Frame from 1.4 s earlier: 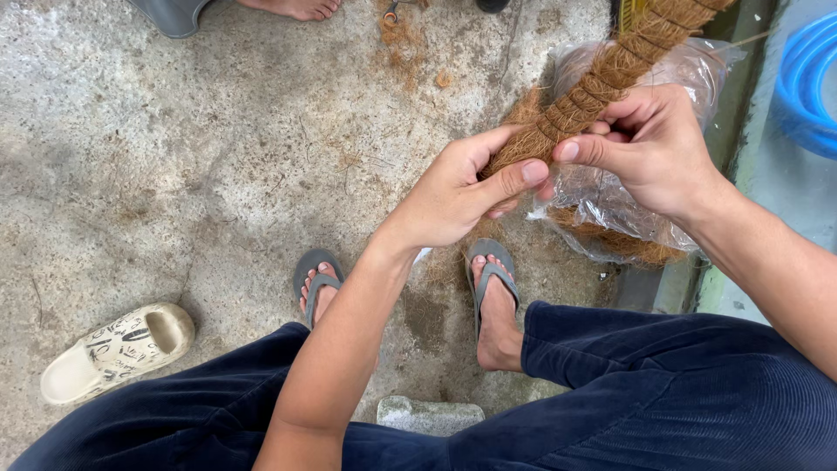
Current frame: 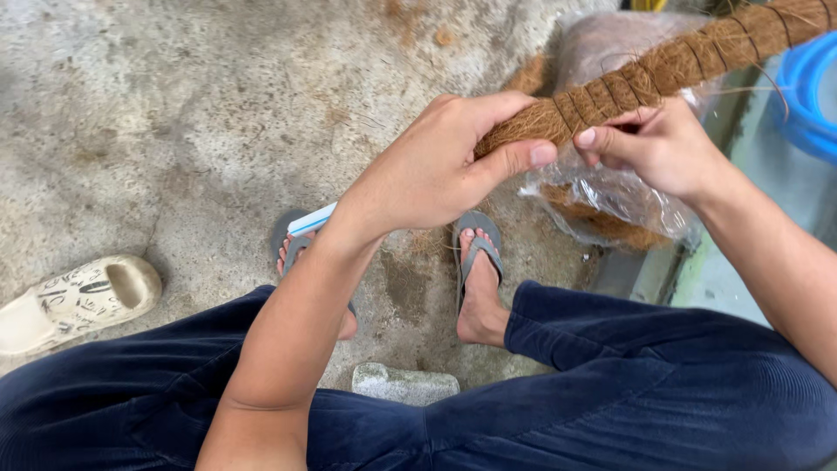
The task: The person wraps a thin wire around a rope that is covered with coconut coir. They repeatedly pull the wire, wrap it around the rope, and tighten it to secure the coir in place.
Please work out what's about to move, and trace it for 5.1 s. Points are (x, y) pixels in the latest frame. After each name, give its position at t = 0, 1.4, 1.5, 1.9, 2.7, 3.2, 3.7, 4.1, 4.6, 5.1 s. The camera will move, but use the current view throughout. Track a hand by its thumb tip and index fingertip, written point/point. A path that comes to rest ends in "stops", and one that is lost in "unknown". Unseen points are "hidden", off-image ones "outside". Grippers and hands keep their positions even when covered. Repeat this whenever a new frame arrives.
coir-wrapped white pipe: (562, 115) (555, 189) (565, 197) (573, 195) (333, 155) (626, 79) (579, 48) (594, 70) (629, 208) (601, 114)
thin dark wire: hidden (564, 125) (562, 130) (552, 165) hidden hidden (647, 35) (643, 52) (636, 76) (589, 61)
left hand: (546, 153)/(544, 139) (526, 200)/(530, 175) (533, 201)/(540, 180) (527, 202)/(549, 173) (332, 181)/(338, 143) (599, 141)/(605, 80) (572, 86)/(574, 38) (582, 119)/(559, 78) (631, 250)/(593, 199) (593, 175)/(549, 127)
right hand: (582, 133)/(581, 143) (580, 139)/(569, 133) (576, 145)/(568, 142) (563, 157)/(553, 150) (603, 124)/(593, 143) (601, 109)/(567, 135) outside (663, 2)/(630, 13) (616, 128)/(621, 109) (587, 95)/(579, 79)

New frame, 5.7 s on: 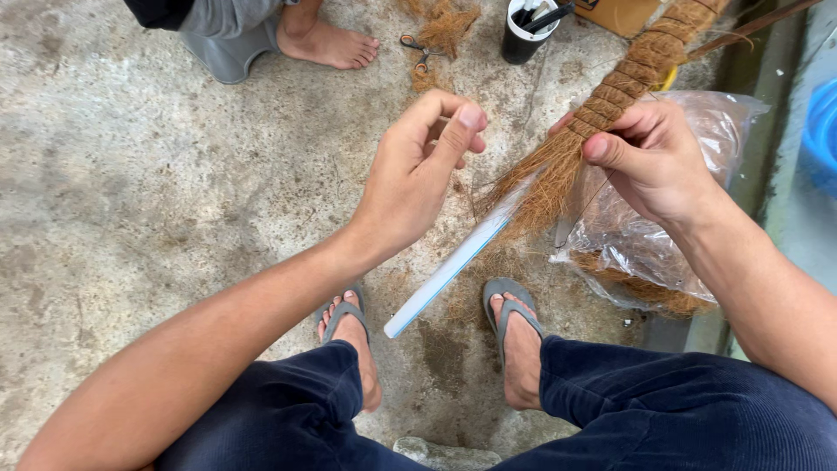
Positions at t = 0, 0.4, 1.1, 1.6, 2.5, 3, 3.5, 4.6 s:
coir-wrapped white pipe: (585, 126) (565, 135) (594, 120) (576, 121) (563, 131) (611, 76) (563, 121) (567, 236)
left hand: (486, 118)/(488, 126) (548, 181)/(529, 155) (480, 178)/(490, 153) (513, 177)/(518, 164) (543, 165)/(540, 170) (563, 187)/(563, 103) (542, 181)/(529, 99) (553, 244)/(524, 270)
right hand: (589, 149)/(567, 128) (576, 152)/(564, 125) (607, 131)/(602, 120) (583, 132)/(582, 131) (552, 157)/(552, 124) (569, 128)/(570, 135) (560, 138)/(558, 127) (611, 112)/(592, 116)

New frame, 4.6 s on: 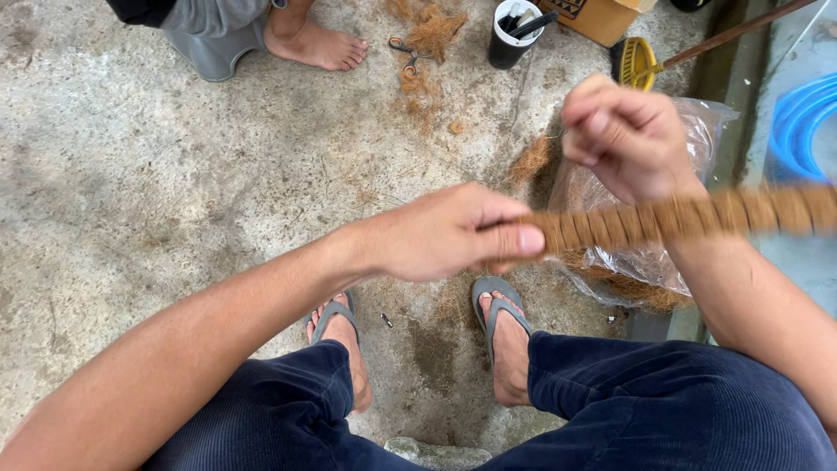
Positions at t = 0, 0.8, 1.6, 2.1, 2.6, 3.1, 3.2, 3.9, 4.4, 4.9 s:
coir-wrapped white pipe: (556, 233) (572, 275) (446, 92) (476, 156) (531, 250) (514, 250) (496, 241) (458, 165) (510, 169) (480, 133)
thin dark wire: (556, 137) hidden (492, 157) (503, 227) (497, 212) (493, 202) hidden hidden hidden (589, 130)
left hand: (542, 241)/(514, 267) (544, 286)/(545, 286) (437, 117)/(428, 151) (462, 170)/(437, 161) (501, 246)/(504, 212) (475, 244)/(490, 219) (460, 232)/(461, 214) (434, 190)/(439, 193) (492, 187)/(499, 202) (460, 145)/(487, 173)
right hand: (596, 112)/(577, 116) (562, 86)/(536, 100) (541, 225)/(582, 234) (539, 252)/(580, 253) unknown

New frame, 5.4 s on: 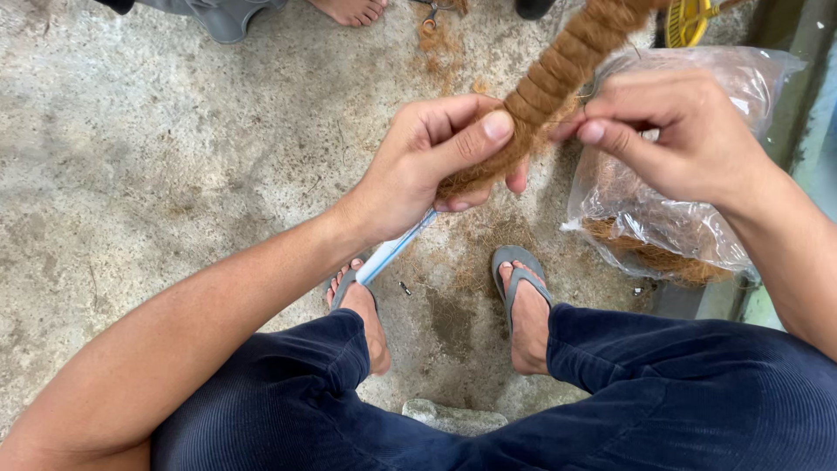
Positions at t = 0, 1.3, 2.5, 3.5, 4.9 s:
coir-wrapped white pipe: (531, 105) (503, 87) (476, 131) (550, 236) (549, 122)
thin dark wire: (602, 76) (610, 103) (505, 220) (546, 130) (562, 183)
left hand: (506, 128)/(532, 156) (479, 95)/(498, 130) (452, 147)/(449, 129) (489, 238)/(525, 213) (511, 151)/(538, 109)
right hand: (579, 135)/(565, 131) (598, 129)/(590, 124) (546, 231)/(537, 216) (544, 148)/(539, 139) (571, 167)/(552, 172)

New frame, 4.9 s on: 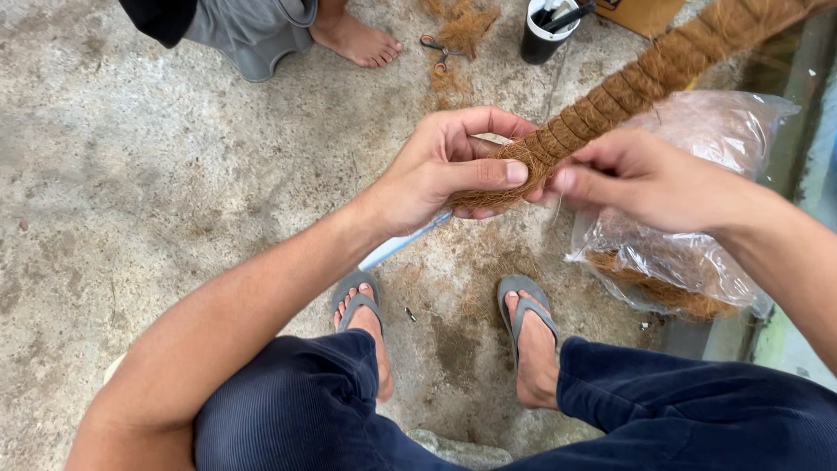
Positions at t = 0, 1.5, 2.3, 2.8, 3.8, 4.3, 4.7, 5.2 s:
coir-wrapped white pipe: (549, 144) (557, 96) (547, 99) (534, 96) (512, 120) (550, 190) (565, 214) (496, 203)
thin dark wire: (560, 203) hidden (593, 108) (571, 102) (521, 187) (577, 149) (550, 159) (626, 91)
left hand: (516, 168)/(539, 134) (494, 76)/(509, 66) (516, 126)/(510, 116) (501, 114)/(520, 131) (481, 141)/(479, 106) (503, 203)/(527, 161) (512, 215)/(549, 178) (464, 201)/(473, 175)
right hand: (568, 188)/(551, 192) (553, 122)/(567, 132) (552, 118)/(567, 128) (574, 114)/(565, 106) (572, 209)/(541, 192) (604, 152)/(587, 146) (565, 154)/(557, 151) (677, 87)/(650, 113)

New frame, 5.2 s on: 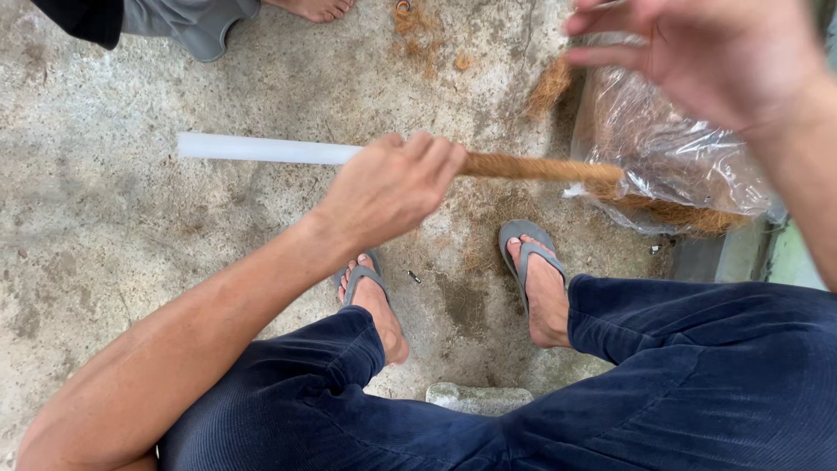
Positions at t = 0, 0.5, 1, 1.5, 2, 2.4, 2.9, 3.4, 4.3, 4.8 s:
coir-wrapped white pipe: (479, 165) (453, 116) (484, 10) (499, 13) (526, 54) (532, 40) (524, 56) (526, 34) (495, 24) (513, 45)
thin dark wire: (595, 10) hidden hidden hidden hidden (606, 28) (596, 41) (591, 26) (574, 21) (581, 22)
left hand: (444, 169)/(449, 139) (428, 137)/(454, 110) (449, 45)/(499, 11) (464, 52)/(501, 3) (468, 61)/(482, 52) (510, 108)/(472, 31) (501, 70)/(501, 54) (520, 77)/(495, 45) (468, 43)/(473, 46) (477, 66)/(491, 66)
right hand: outside/(628, 33) (751, 37)/(736, 39) (580, 37)/(559, 65) outside (537, 67)/(581, 84) (542, 42)/(557, 52) (536, 42)/(551, 71) (532, 18)/(558, 56) (544, 56)/(546, 57) (546, 44)/(543, 45)

